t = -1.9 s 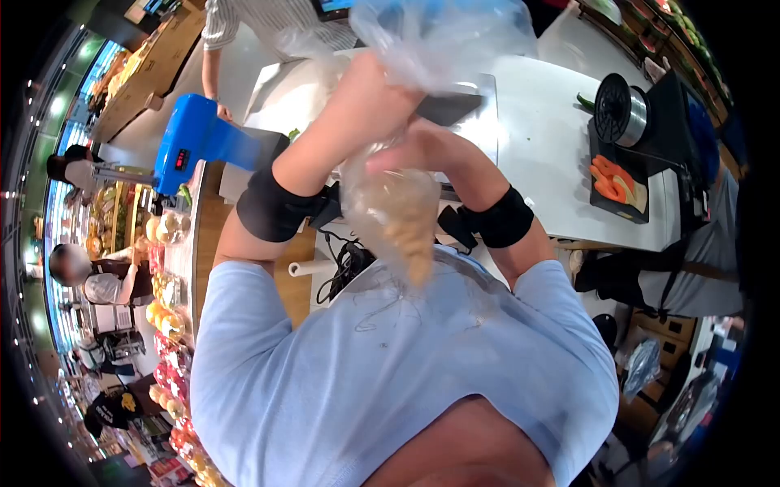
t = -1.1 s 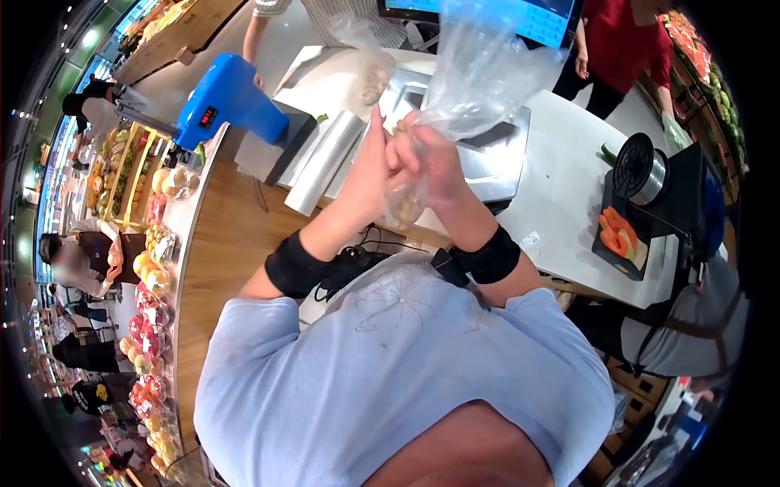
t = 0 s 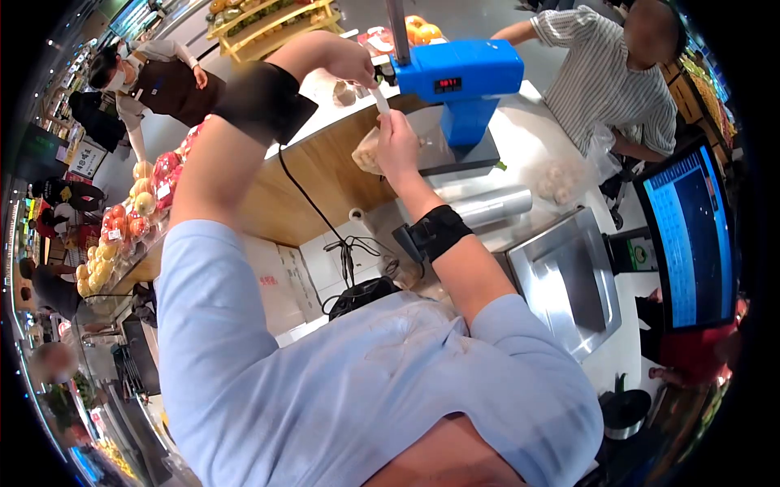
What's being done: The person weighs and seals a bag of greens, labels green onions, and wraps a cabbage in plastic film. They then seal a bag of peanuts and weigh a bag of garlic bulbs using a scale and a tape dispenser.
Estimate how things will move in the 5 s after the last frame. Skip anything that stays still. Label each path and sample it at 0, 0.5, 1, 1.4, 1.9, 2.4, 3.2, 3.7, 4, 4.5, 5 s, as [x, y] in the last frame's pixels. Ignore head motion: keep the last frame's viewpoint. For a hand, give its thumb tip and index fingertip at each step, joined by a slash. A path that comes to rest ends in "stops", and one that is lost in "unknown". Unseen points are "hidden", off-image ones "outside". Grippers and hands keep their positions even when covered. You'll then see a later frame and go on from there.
clear plastic bag of peanuts: [372, 149] [365, 128] [365, 132] [467, 143] [527, 139] [537, 120] stops
clear plastic bag of garlic bulbs: [564, 180] [564, 180] [564, 180] [564, 180] [571, 168] [591, 220] [591, 311] [582, 301] stops
left hand: [376, 84]/[355, 81] [372, 57]/[358, 59] [377, 61]/[366, 61] [499, 63]/[493, 78] [561, 68]/[554, 82] [599, 181]/[595, 143] [593, 300]/[597, 281] [662, 232]/[673, 222] [672, 210]/[682, 205] [616, 262]/[630, 232] [599, 331]/[638, 291]
right hand: [383, 113]/[382, 115] [378, 85]/[371, 90] [383, 94]/[378, 99] [545, 138]/[546, 142] [608, 147]/[604, 149] [702, 189]/[695, 177] [646, 365]/[659, 362] [544, 375]/[530, 375] [544, 377]/[531, 377] [541, 376]/[530, 376] [537, 382]/[538, 382]

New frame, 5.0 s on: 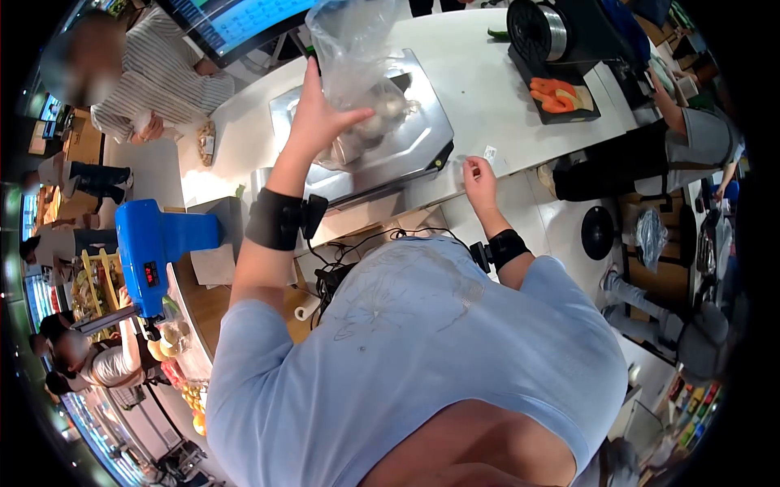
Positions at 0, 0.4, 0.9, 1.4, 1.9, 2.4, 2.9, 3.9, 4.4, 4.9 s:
clear plastic bag of garlic bulbs: [363, 119] [364, 115] [342, 130] [308, 175] [311, 208] [346, 182] [276, 241] [183, 322] [183, 323] [190, 325]
small white price label: hidden hidden [487, 150] [377, 120] [381, 188] hidden hidden hidden hidden hidden
left hand: [371, 112]/[326, 55] [339, 63]/[348, 59] [287, 66]/[297, 71] [131, 204]/[201, 151] [161, 256]/[153, 210] [230, 57]/[251, 76] [188, 217]/[176, 208] [139, 331]/[133, 325] [138, 327]/[139, 329] [140, 334]/[136, 333]
right hand: [466, 161]/[467, 158] [448, 162]/[451, 156] [498, 148]/[496, 148] [391, 121]/[379, 104] [363, 126]/[307, 147] [469, 81]/[419, 51] [218, 251]/[210, 241] [165, 325]/[170, 321] [161, 322]/[163, 320] [170, 326]/[173, 321]

